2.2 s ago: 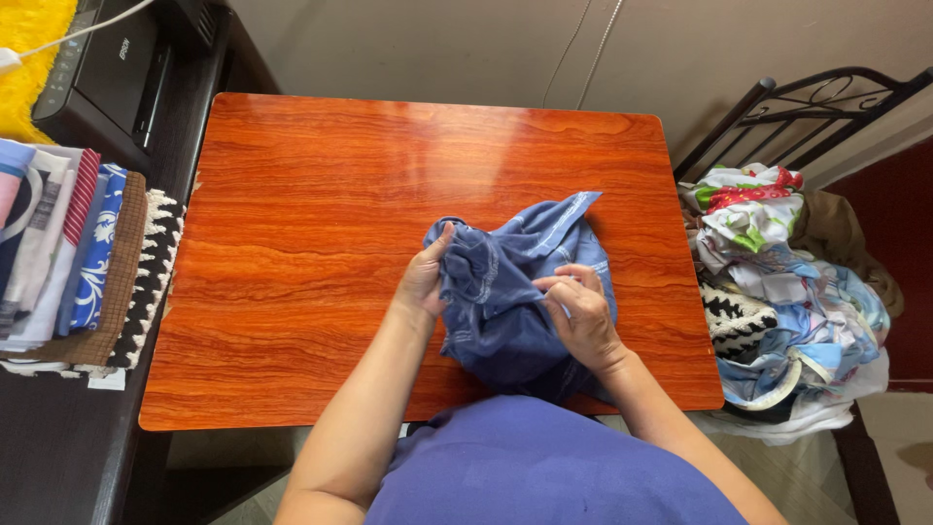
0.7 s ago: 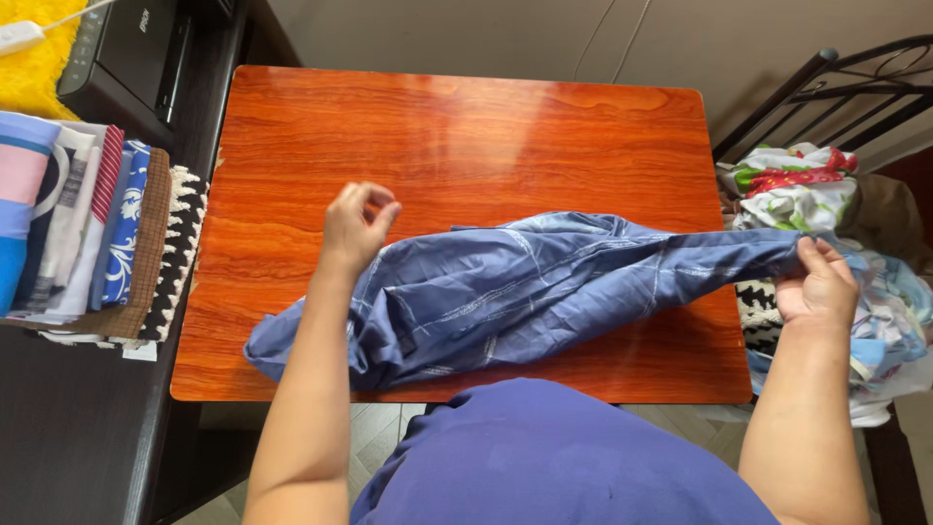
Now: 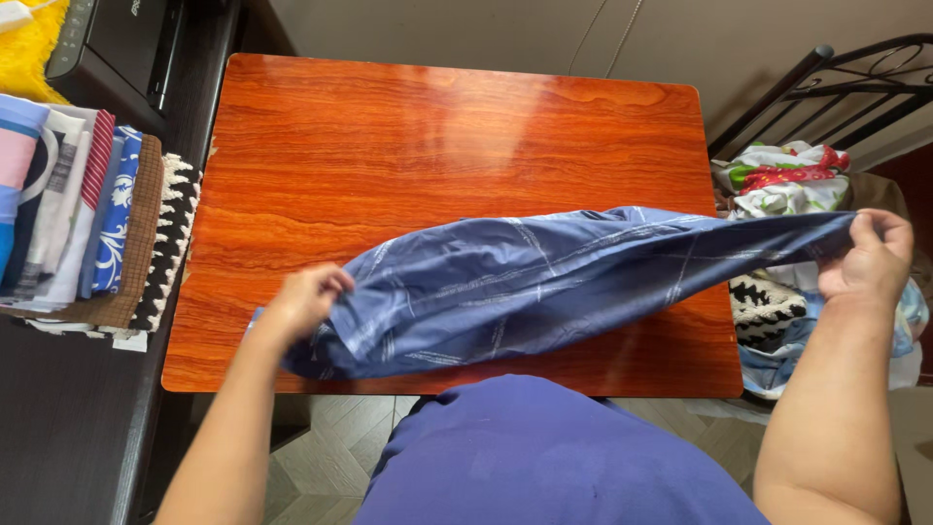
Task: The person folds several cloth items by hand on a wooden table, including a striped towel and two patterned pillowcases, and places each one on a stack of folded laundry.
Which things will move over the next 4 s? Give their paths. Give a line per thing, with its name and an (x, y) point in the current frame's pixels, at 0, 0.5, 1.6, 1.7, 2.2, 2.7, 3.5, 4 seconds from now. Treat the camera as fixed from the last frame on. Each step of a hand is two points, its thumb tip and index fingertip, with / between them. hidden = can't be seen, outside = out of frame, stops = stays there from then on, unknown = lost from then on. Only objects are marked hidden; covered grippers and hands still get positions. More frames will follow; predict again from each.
blue checked pillowcase: (539, 284) (576, 289) (551, 233) (528, 247) (536, 241) (429, 208) (424, 217) (447, 224)
left hand: (329, 293)/(349, 281) (363, 303)/(388, 239) (339, 302)/(358, 310) (375, 309)/(395, 307) (341, 213)/(326, 210) (433, 176)/(434, 151) (537, 227)/(548, 223) (500, 116)/(512, 99)
right hand: (860, 215)/(868, 215) (874, 244)/(886, 219) (825, 276)/(833, 265) (808, 276)/(832, 260) (526, 348)/(532, 304) (606, 252)/(611, 240) (540, 265)/(541, 274) (580, 307)/(587, 313)

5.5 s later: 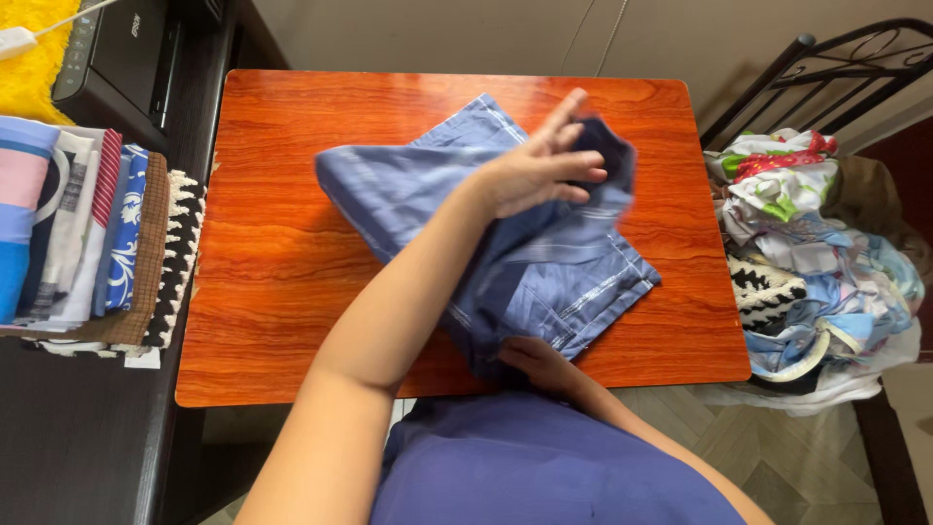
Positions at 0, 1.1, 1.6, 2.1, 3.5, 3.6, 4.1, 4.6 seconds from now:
blue checked pillowcase: (503, 241) (572, 235) (605, 182) (634, 15) (521, 246) stops
left hand: (576, 164)/(573, 108) (377, 165)/(377, 166) (411, 70)/(406, 23) outside (397, 312)/(398, 302) (403, 260)/(398, 250) (413, 167)/(416, 153) (416, 225)/(386, 190)
right hand: (502, 357)/(497, 358) (780, 233)/(750, 222) (914, 96)/(930, 79) (906, 16)/outside (663, 318)/(667, 304) (656, 283)/(665, 272) (635, 179)/(633, 163) (636, 213)/(660, 183)

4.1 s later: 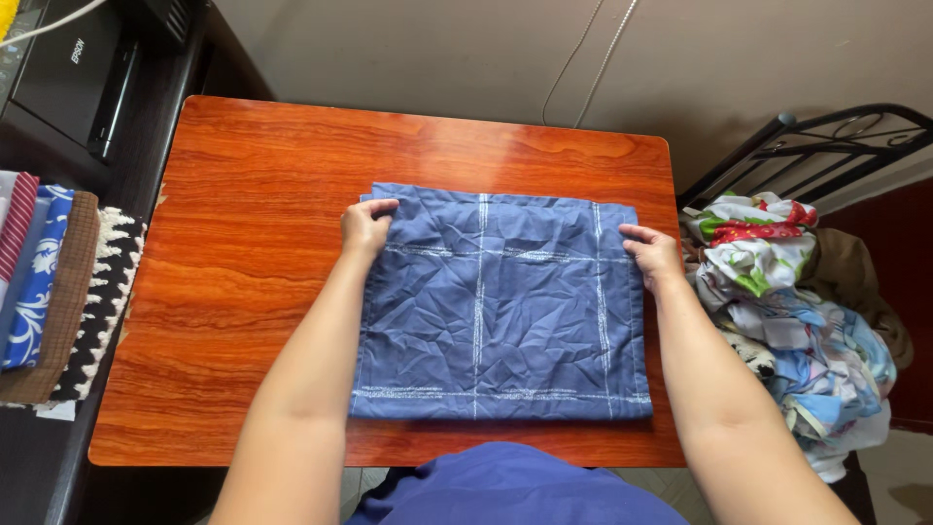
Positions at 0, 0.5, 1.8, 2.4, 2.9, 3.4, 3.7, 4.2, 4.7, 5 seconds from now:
blue checked pillowcase: (500, 302) (494, 307) (488, 382) (488, 337) (495, 340) (496, 352) (496, 348) (577, 314) (578, 319) (613, 151)
left hand: (388, 218)/(393, 203) (387, 284)/(357, 245) (327, 444)/(327, 436) (404, 288)/(383, 254) (414, 308)/(390, 265) (448, 378)/(431, 324) (488, 313)/(477, 279) (539, 297)/(546, 273) (534, 228)/(543, 185) (534, 201)/(559, 188)
right hand: (624, 243)/(623, 226) (623, 279)/(649, 248) (695, 385)/(691, 381) (593, 280)/(620, 266) (592, 319)/(629, 288) (570, 373)/(609, 334) (613, 365)/(654, 352) (748, 304)/(694, 264) (682, 227)/(683, 201) (697, 192)/(701, 177)

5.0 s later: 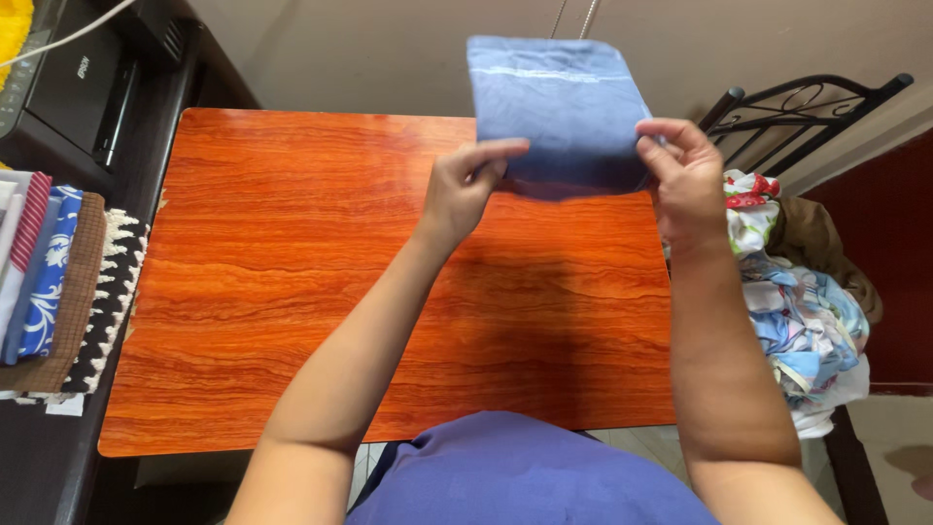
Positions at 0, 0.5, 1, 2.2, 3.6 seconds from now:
blue checked pillowcase: (561, 120) (501, 271) (500, 284) (504, 292) (488, 292)
left hand: (499, 167)/(518, 153) (474, 332)/(474, 321) (476, 373)/(470, 332) (452, 275)/(469, 281) (459, 303)/(416, 288)
right hand: (636, 151)/(638, 137) (554, 316)/(559, 298) (555, 360)/(558, 334) (532, 245)/(525, 251) (521, 291)/(550, 271)

